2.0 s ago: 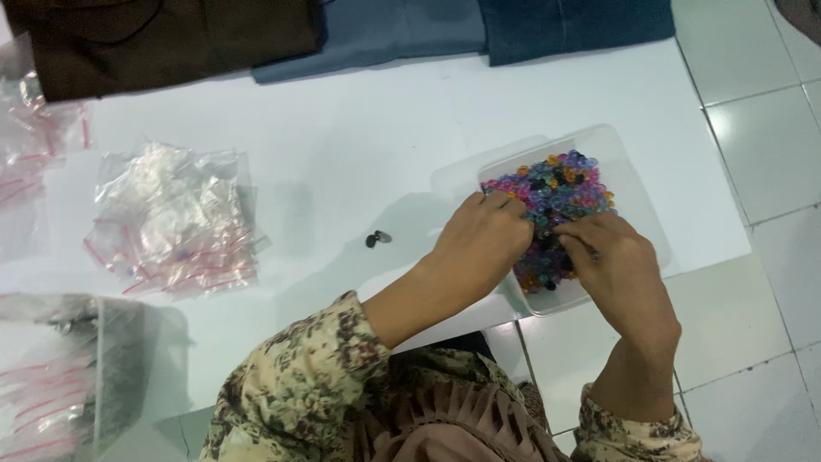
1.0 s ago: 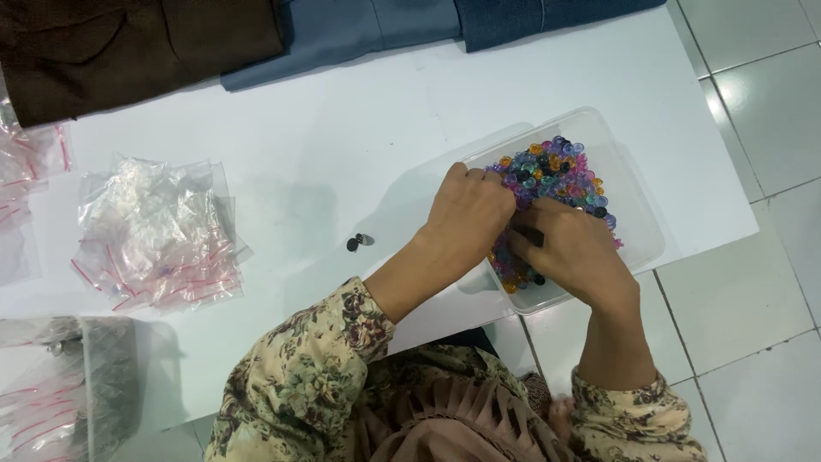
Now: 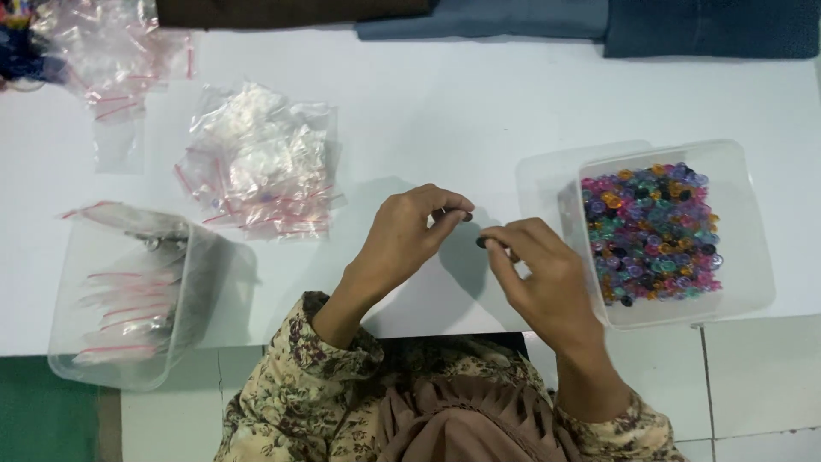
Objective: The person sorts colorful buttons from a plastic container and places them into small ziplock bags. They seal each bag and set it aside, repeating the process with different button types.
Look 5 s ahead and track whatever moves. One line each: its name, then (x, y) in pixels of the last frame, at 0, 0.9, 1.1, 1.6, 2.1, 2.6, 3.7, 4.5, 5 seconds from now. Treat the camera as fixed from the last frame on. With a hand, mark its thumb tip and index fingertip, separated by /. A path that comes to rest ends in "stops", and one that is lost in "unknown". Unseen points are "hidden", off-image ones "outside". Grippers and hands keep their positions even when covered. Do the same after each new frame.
silver metal button: hidden hidden hidden hidden hidden hidden hidden (444, 225) (425, 220)
dark metal button: (482, 241) hidden hidden (448, 227) stops
left hand: (459, 212)/(467, 207) (461, 209)/(471, 199) (541, 219)/(558, 210) (616, 205)/(632, 195) (575, 212)/(599, 224) (608, 208)/(624, 211) (607, 213)/(610, 207) (441, 228)/(441, 217) (603, 235)/(609, 225)
right hand: (490, 242)/(479, 232) (479, 260)/(476, 249) (532, 305)/(531, 287) (689, 247)/(677, 198) (688, 287)/(660, 263) (688, 229)/(659, 218) (637, 248)/(621, 229) (468, 224)/(466, 212) (642, 249)/(637, 241)

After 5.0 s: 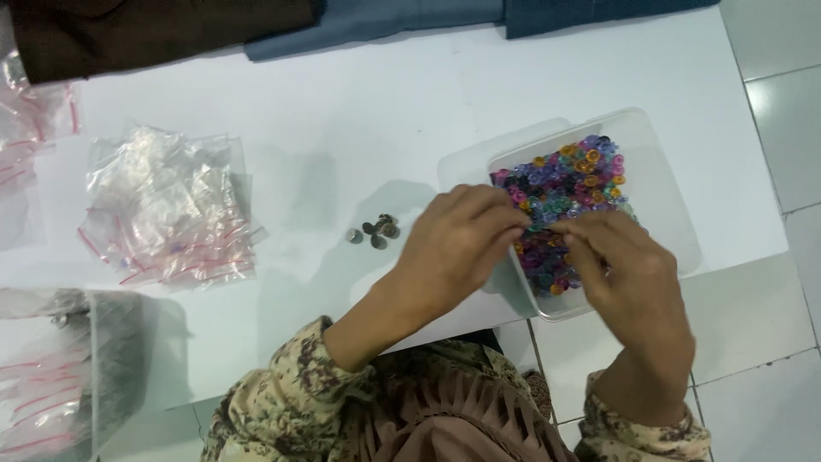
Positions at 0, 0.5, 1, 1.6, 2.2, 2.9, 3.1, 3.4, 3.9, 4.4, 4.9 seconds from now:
left hand: (520, 228)/(524, 217) (546, 194)/(548, 193) (575, 190)/(577, 196) (546, 213)/(570, 201) (542, 214)/(564, 202) (416, 240)/(432, 227) (355, 254)/(368, 243) (356, 246)/(364, 230) (477, 225)/(493, 211) (554, 186)/(560, 203) (564, 183)/(563, 201)
right hand: (564, 234)/(559, 226) (563, 226)/(565, 227) (547, 215)/(551, 214) (644, 217)/(637, 213) (635, 234)/(631, 218) (486, 250)/(498, 238) (400, 258)/(404, 252) (384, 242)/(387, 233) (587, 214)/(594, 205) (625, 211)/(611, 194) (627, 208)/(622, 202)

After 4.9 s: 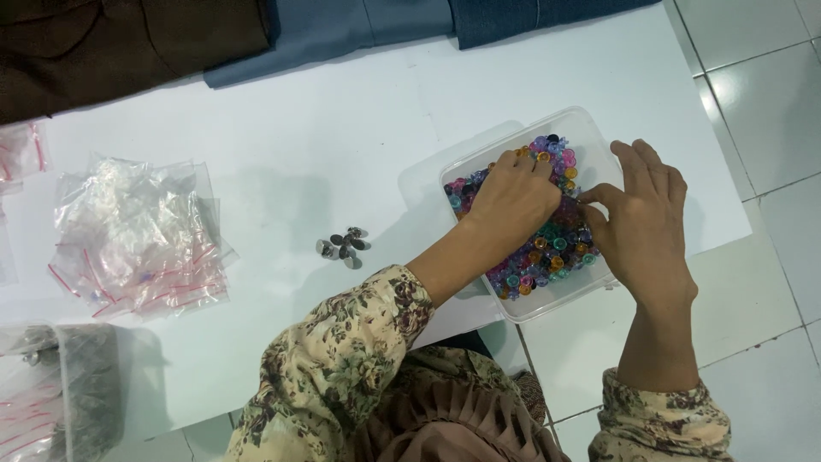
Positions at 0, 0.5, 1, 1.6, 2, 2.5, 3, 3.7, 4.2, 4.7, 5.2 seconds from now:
small clear ziplock bag with red strip: hidden hidden hidden hidden hidden (107, 261) (119, 264) (169, 268) (269, 209) (255, 227) (231, 206)
left hand: (530, 186)/(530, 204) (502, 238)/(515, 228) (332, 276)/(336, 257) (272, 270)/(277, 256) (162, 331)/(149, 318) (164, 331)/(146, 316) (175, 326)/(165, 312) (167, 290)/(164, 276) (281, 196)/(263, 213) (292, 244)/(257, 183) (262, 226)/(227, 173)
right hand: (589, 206)/(584, 201) (557, 207)/(565, 203) (369, 277)/(366, 267) (340, 260)/(337, 252) (172, 275)/(174, 266) (108, 281)/(79, 237) (115, 240)/(102, 235) (217, 258)/(184, 224) (247, 243)/(253, 219) (262, 245)/(265, 245) (306, 242)/(296, 230)

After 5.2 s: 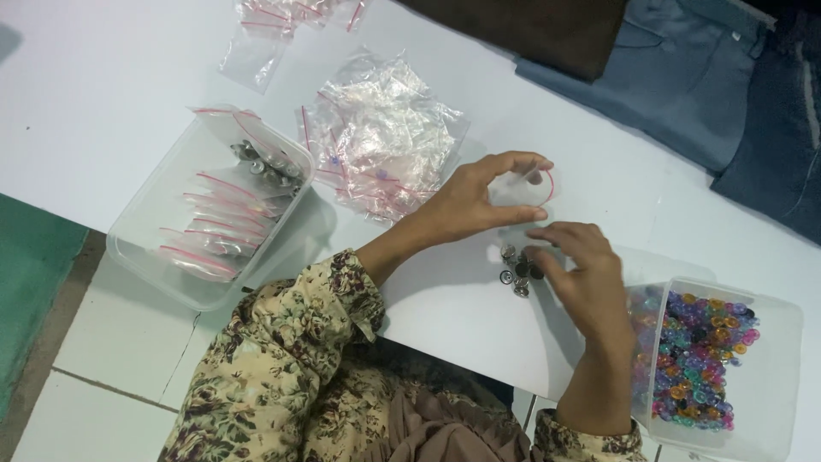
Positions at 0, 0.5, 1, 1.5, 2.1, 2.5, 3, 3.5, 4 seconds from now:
small clear ziplock bag with red strip: (526, 189) (525, 191) (530, 211) (527, 191) (528, 200) (529, 211) stops
dark metal button: hidden hidden (541, 261) (541, 261) (541, 261) (541, 261) (541, 261) (556, 243) hidden
dark metal button: hidden hidden hidden hidden (540, 228) (563, 218) hidden hidden hidden
left hand: (541, 222)/(546, 164) (544, 221)/(546, 165) (544, 240)/(555, 185) (542, 221)/(547, 165) (540, 227)/(547, 174) (543, 236)/(553, 184) (539, 232)/(548, 179) (539, 236)/(549, 184) (538, 236)/(550, 188)
right hand: (529, 250)/(532, 236) (516, 253)/(518, 259) (581, 229)/(586, 220) (546, 222)/(548, 210) (533, 224)/(536, 236) (567, 218)/(570, 216) (545, 249)/(546, 242) (557, 238)/(558, 234) (578, 234)/(573, 224)

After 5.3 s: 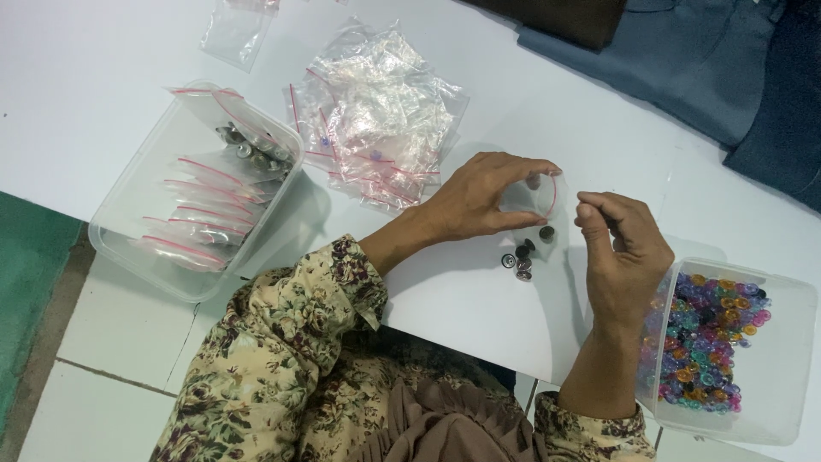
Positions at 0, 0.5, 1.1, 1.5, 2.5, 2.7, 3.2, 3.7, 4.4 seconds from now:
small clear ziplock bag with red strip: (531, 195) (532, 183) (537, 201) (532, 178) (534, 190) (531, 176) (531, 182) (535, 197) (531, 177)
dark metal button: (546, 232) (538, 233) (546, 207) hidden hidden hidden hidden hidden hidden
dark metal button: (522, 252) (522, 252) (522, 252) (522, 252) (504, 200) (500, 189) (500, 191) hidden hidden
left hand: (543, 225)/(555, 171) (544, 211)/(554, 155) (550, 229)/(561, 173) (544, 207)/(553, 150) (548, 217)/(559, 166) (544, 205)/(552, 147) (545, 210)/(554, 155) (549, 223)/(560, 172) (543, 203)/(550, 149)
right hand: (585, 204)/(585, 197) (538, 233)/(540, 228) (587, 210)/(592, 200) (539, 246)/(529, 231) (589, 208)/(588, 200) (529, 243)/(534, 228) (531, 244)/(531, 236) (593, 214)/(594, 202) (529, 254)/(525, 244)

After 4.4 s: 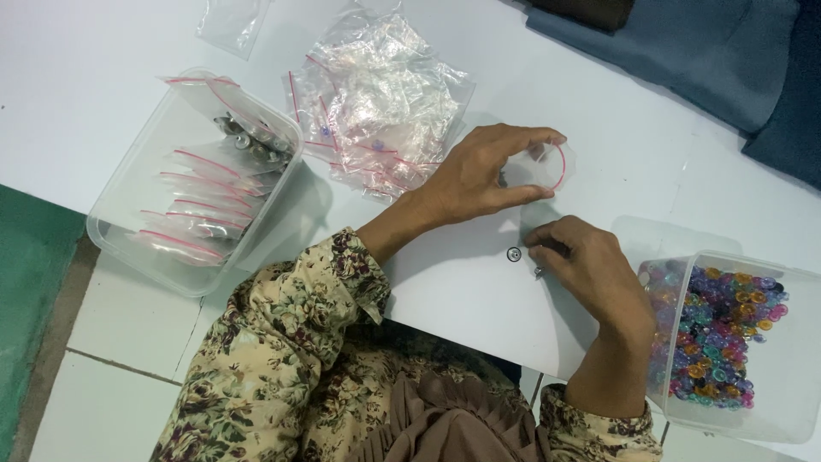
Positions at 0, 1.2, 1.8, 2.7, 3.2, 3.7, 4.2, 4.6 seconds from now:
small clear ziplock bag with red strip: (538, 168) (538, 165) (545, 190) (536, 166) (547, 201) (545, 187) (581, 158) (595, 159)
left hand: (549, 194)/(557, 139) (548, 194)/(558, 139) (555, 215)/(567, 160) (549, 194)/(557, 137) (556, 231)/(571, 178) (563, 205)/(548, 169) (559, 191)/(564, 162) (560, 198)/(569, 168)
right hand: (534, 247)/(530, 237) (535, 278)/(531, 268) (599, 206)/(602, 202) (528, 258)/(515, 250) (607, 209)/(613, 204) (538, 208)/(549, 209) (546, 205)/(559, 193) (572, 193)/(575, 192)

